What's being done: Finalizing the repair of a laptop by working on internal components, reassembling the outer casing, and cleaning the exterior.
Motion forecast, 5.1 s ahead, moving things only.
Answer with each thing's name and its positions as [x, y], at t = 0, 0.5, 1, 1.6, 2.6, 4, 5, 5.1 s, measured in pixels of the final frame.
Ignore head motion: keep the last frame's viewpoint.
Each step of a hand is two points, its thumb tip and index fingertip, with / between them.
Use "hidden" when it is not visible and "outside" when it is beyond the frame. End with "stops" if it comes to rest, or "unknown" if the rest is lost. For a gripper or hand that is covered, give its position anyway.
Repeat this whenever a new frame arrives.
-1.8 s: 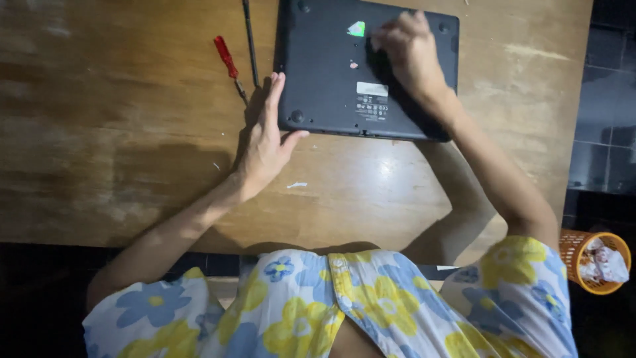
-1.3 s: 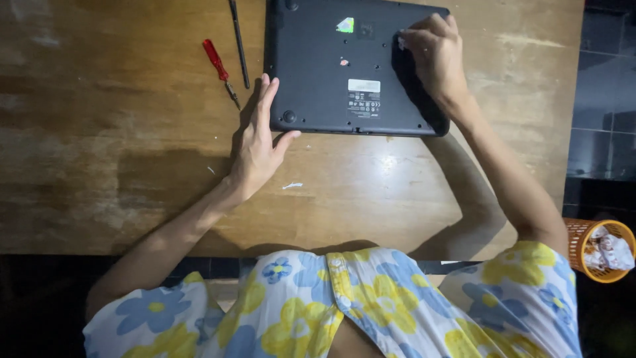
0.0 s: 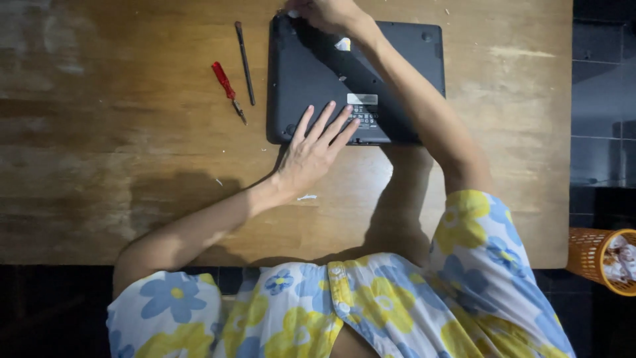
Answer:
crumpled white tissue: [293, 13] hidden hidden [308, 18] [446, 52] [299, 132] [279, 90] [287, 118]
left hand: [321, 139]/[357, 121] [342, 141]/[359, 122] [318, 138]/[357, 121] [324, 140]/[359, 120] [342, 137]/[362, 118] [346, 164]/[352, 157] [328, 144]/[350, 136] [336, 147]/[351, 137]

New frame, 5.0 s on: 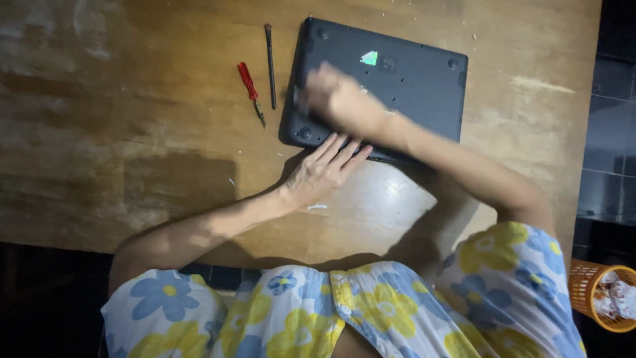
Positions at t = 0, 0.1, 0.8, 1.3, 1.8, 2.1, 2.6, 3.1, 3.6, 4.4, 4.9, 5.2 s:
laptop with purple lid and black base: [376, 94] [374, 94] [376, 96] [379, 95] [379, 94] [380, 96] [380, 95] [378, 98] [374, 93] [392, 68] [387, 94] [376, 109]
crumpled white tissue: [298, 97] [303, 126] [391, 50] [442, 61] [433, 60] [380, 150] [340, 115] [350, 119] [468, 76] [551, 51] [509, 161] [485, 144]
left hand: [342, 156]/[365, 151] [350, 160]/[365, 152] [344, 152]/[373, 147] [345, 150]/[376, 147] [341, 150]/[374, 147] [357, 158]/[374, 148] [344, 157]/[374, 150] [338, 155]/[369, 151] [311, 68]/[299, 43] [319, 26]/[303, 1] [294, 98]/[310, 96] [302, 133]/[311, 128]
right hand: [311, 102]/[306, 104] [313, 130]/[321, 133] [384, 56]/[386, 59] [440, 61]/[437, 66] [425, 67]/[426, 75] [377, 159]/[388, 155] [344, 114]/[343, 118] [358, 120]/[356, 121] [463, 74]/[466, 69] [523, 50]/[562, 38] [493, 137]/[502, 140] [451, 177]/[455, 169]

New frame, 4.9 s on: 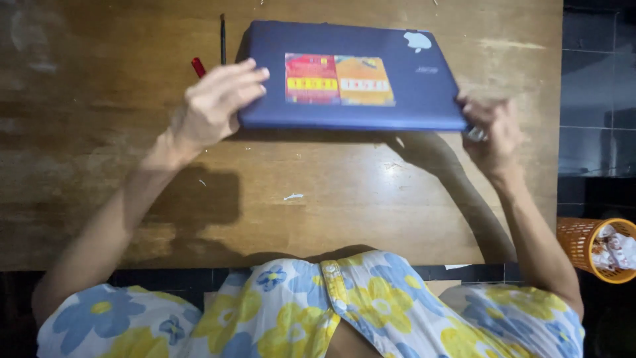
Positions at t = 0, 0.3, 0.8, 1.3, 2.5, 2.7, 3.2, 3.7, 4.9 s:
laptop with purple lid and black base: [348, 78] [340, 94] stops
crumpled white tissue: [476, 132] [451, 117] [418, 96] hidden hidden hidden [415, 61] hidden [415, 64]
left hand: [248, 92]/[263, 88] [264, 127]/[273, 121] [247, 120]/[275, 121] [229, 133]/[272, 121] [273, 147]/[267, 128] [281, 160]/[266, 130] [284, 164]/[265, 130] [285, 162]/[265, 130] [275, 140]/[250, 95]
right hand: [459, 109]/[467, 111] [422, 155]/[425, 146] [412, 97]/[421, 75] [319, 72]/[309, 33] [353, 96]/[343, 58] [288, 103]/[269, 68] [413, 68]/[428, 34] [273, 85]/[260, 42] [409, 66]/[432, 34]

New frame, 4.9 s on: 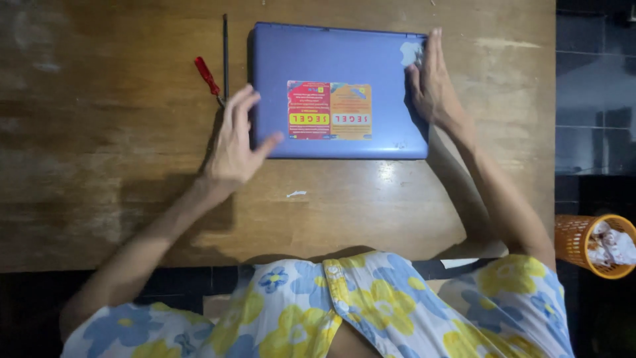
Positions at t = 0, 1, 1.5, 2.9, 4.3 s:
laptop with purple lid and black base: [340, 92] [376, 11] [339, 92] stops
crumpled white tissue: [417, 62] [515, 34] [439, 130] [327, 97] [276, 113]
left hand: [282, 137]/[256, 93] [266, 25]/outside [249, 110]/[269, 109] [226, 130]/[274, 112] [301, 162]/[264, 95]
right hand: [411, 64]/[433, 32] [479, 34]/[516, 6] [415, 152]/[426, 126] [339, 122]/[296, 122] [290, 135]/[289, 126]

